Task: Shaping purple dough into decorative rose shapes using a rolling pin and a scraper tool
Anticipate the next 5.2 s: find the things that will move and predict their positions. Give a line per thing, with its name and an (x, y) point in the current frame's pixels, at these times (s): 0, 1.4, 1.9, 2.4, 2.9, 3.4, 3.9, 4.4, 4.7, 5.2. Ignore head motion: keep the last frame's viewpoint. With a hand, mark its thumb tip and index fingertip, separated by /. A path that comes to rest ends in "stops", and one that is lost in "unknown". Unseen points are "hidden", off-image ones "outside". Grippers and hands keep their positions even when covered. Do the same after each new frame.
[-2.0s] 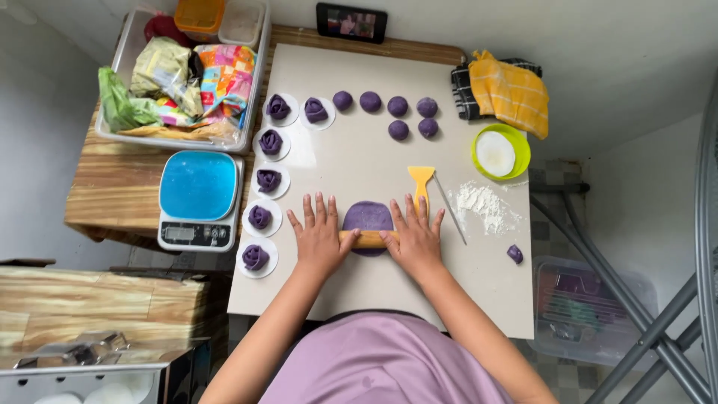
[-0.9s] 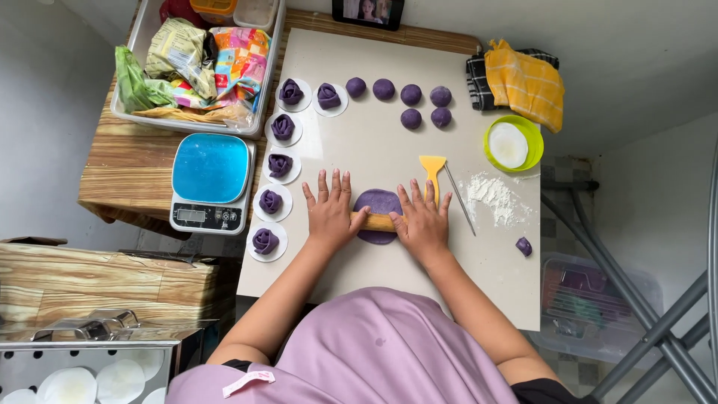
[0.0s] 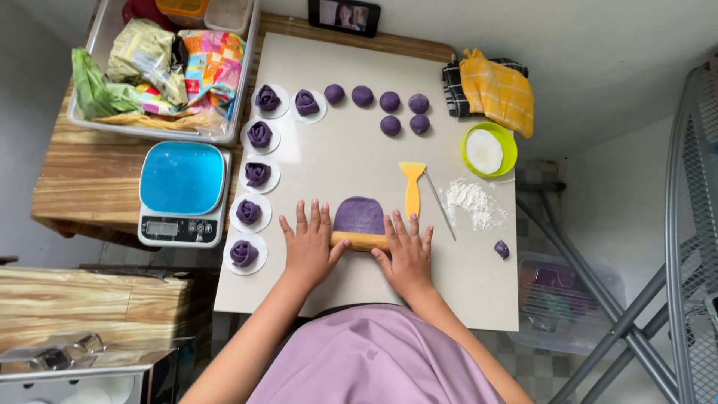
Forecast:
wooden rolling pin: (360, 241) (359, 244) (363, 220) (362, 223) (359, 239) (363, 210) (376, 209) (460, 157) (451, 147) (451, 148)
left hand: (351, 243)/(326, 208) (352, 244)/(333, 208) (359, 197)/(335, 159) (358, 208)/(333, 169) (356, 247)/(331, 207) (360, 191)/(333, 152) (348, 197)/(324, 165) (358, 213)/(360, 205) (355, 205)/(359, 205) (351, 204)/(358, 206)
right hand: (372, 251)/(384, 219) (368, 253)/(378, 224) (372, 203)/(385, 172) (371, 211)/(386, 182) (366, 250)/(382, 214) (370, 193)/(389, 161) (390, 241)/(402, 219) (453, 192)/(470, 172) (446, 179)/(461, 160) (418, 198)/(407, 189)

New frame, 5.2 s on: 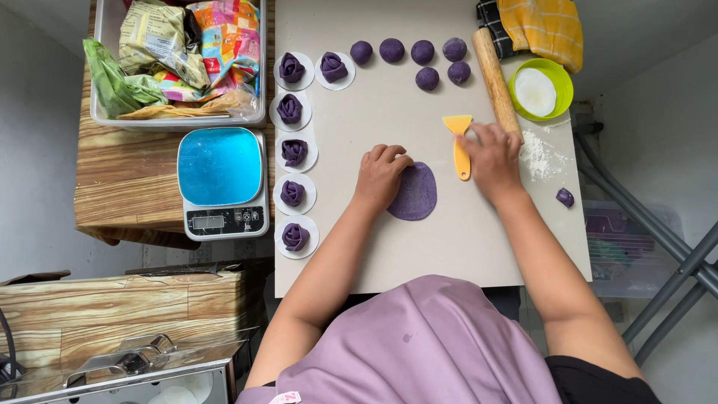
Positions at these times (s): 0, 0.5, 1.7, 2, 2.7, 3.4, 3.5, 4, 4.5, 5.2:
yellow plastic scraper: (460, 143) (456, 164) stops
left hand: (401, 164)/(409, 165) (406, 170)/(408, 153) (450, 219)/(425, 174) (446, 212)/(425, 173) (450, 212)/(432, 169) (446, 213)/(425, 174) (444, 221)/(426, 180) (438, 254)/(414, 213) (444, 254)/(424, 212) (459, 242)/(443, 194)
right hand: (471, 149)/(458, 140) (452, 188)/(454, 181) (456, 187)/(454, 175) stops

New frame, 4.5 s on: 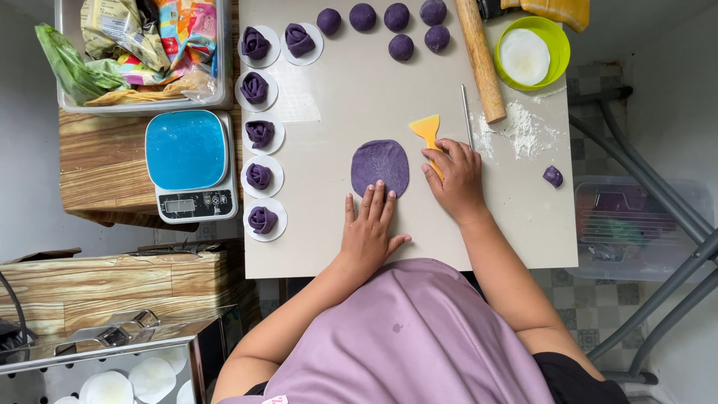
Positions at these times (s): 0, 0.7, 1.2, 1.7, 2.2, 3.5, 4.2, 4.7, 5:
yellow plastic scraper: (431, 143) (431, 144) (432, 142) (432, 142) (434, 143) (431, 143) (431, 153) (454, 158) (440, 164)
left hand: (411, 238)/(393, 194) (426, 226)/(410, 175) (418, 202)/(405, 163) (421, 199)/(397, 158) (421, 199)/(399, 155) (419, 186)/(404, 145) (403, 172)/(394, 142) (408, 180)/(405, 147) (413, 185)/(406, 146)
right hand: (425, 165)/(424, 153) (425, 166)/(424, 154) (426, 165)/(426, 153) (427, 165)/(426, 153) (426, 164)/(428, 150) (434, 155)/(444, 144) (432, 161)/(440, 153) (458, 152)/(468, 147) (432, 160)/(436, 153)

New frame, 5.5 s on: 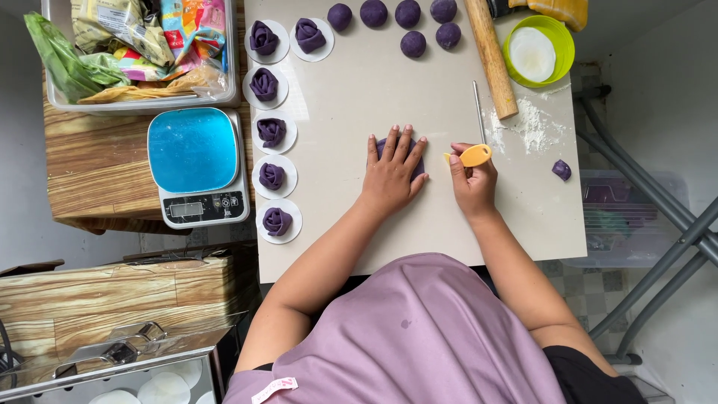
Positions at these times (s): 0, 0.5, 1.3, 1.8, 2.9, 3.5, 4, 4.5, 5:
yellow plastic scraper: (468, 157) (473, 154) (437, 158) (427, 165) (457, 180) (448, 164) (454, 151) (458, 149) (431, 148)
left hand: (427, 175)/(424, 141) (434, 178)/(423, 141) (363, 122)/(388, 107) (355, 115)/(385, 104) stops
right hand: (456, 158)/(456, 148) (459, 155)/(454, 145) (418, 161)/(419, 158) (411, 168)/(412, 165) (439, 185)/(442, 181) (429, 162)/(437, 164) (442, 149)/(460, 129) (442, 148)/(453, 132) (413, 149)/(418, 143)

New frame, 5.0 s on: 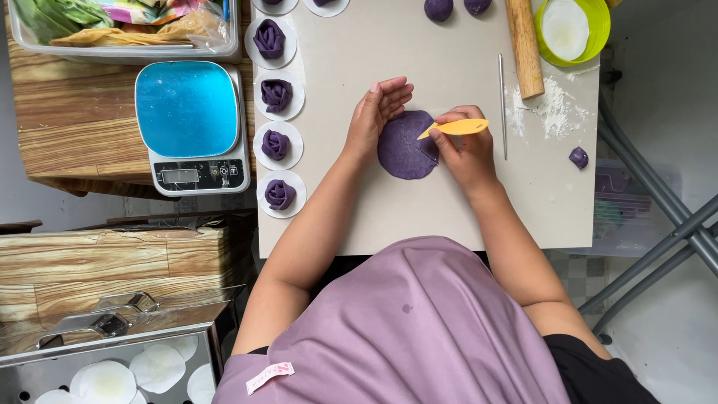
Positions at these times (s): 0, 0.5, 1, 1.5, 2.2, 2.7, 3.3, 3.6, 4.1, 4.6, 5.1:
yellow plastic scraper: (452, 128) (444, 128) (446, 126) (457, 112) (444, 113) (427, 122) (421, 124) (420, 123) (418, 112) (417, 89) (424, 78)
left hand: (374, 85)/(404, 79) (375, 84)/(405, 79) (372, 83)/(402, 78) (371, 87)/(401, 79) (363, 86)/(397, 69) (353, 76)/(394, 65) (353, 74)/(394, 66) (352, 75)/(392, 63) (353, 82)/(387, 68) (353, 85)/(388, 71) (339, 77)/(377, 60)
right hand: (432, 128)/(439, 121) (426, 129)/(434, 125) (426, 127)/(434, 127) (437, 117)/(445, 116) (421, 117)/(429, 105) (407, 129)/(414, 115) (404, 129)/(409, 120) (404, 127)/(408, 119) (410, 117)/(408, 112) (405, 106)/(405, 92) (403, 89)/(408, 75)

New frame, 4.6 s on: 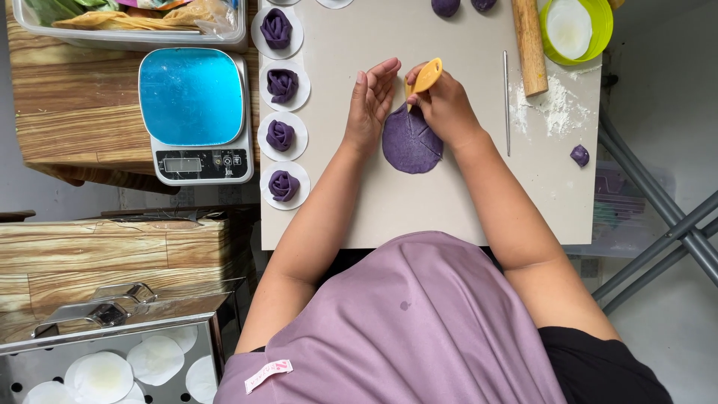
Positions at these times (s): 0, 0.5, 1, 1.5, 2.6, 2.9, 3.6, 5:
yellow plastic scraper: (423, 81) (431, 68) (409, 125) (406, 128) (391, 137) (460, 131) (436, 153) (504, 161)
left hand: (359, 74)/(395, 62) (346, 66)/(384, 50) (331, 62)/(378, 48) (330, 61)/(378, 47) (327, 59)/(378, 45) (322, 61)/(375, 47) (325, 60)/(377, 47) (419, 123)/(422, 110)
right hand: (411, 97)/(411, 83) (410, 80)/(415, 64) (409, 125)/(396, 129) (405, 126)/(387, 130) (389, 129)/(380, 141) (432, 144)/(439, 127) (418, 161)/(425, 150) (439, 132)/(445, 111)

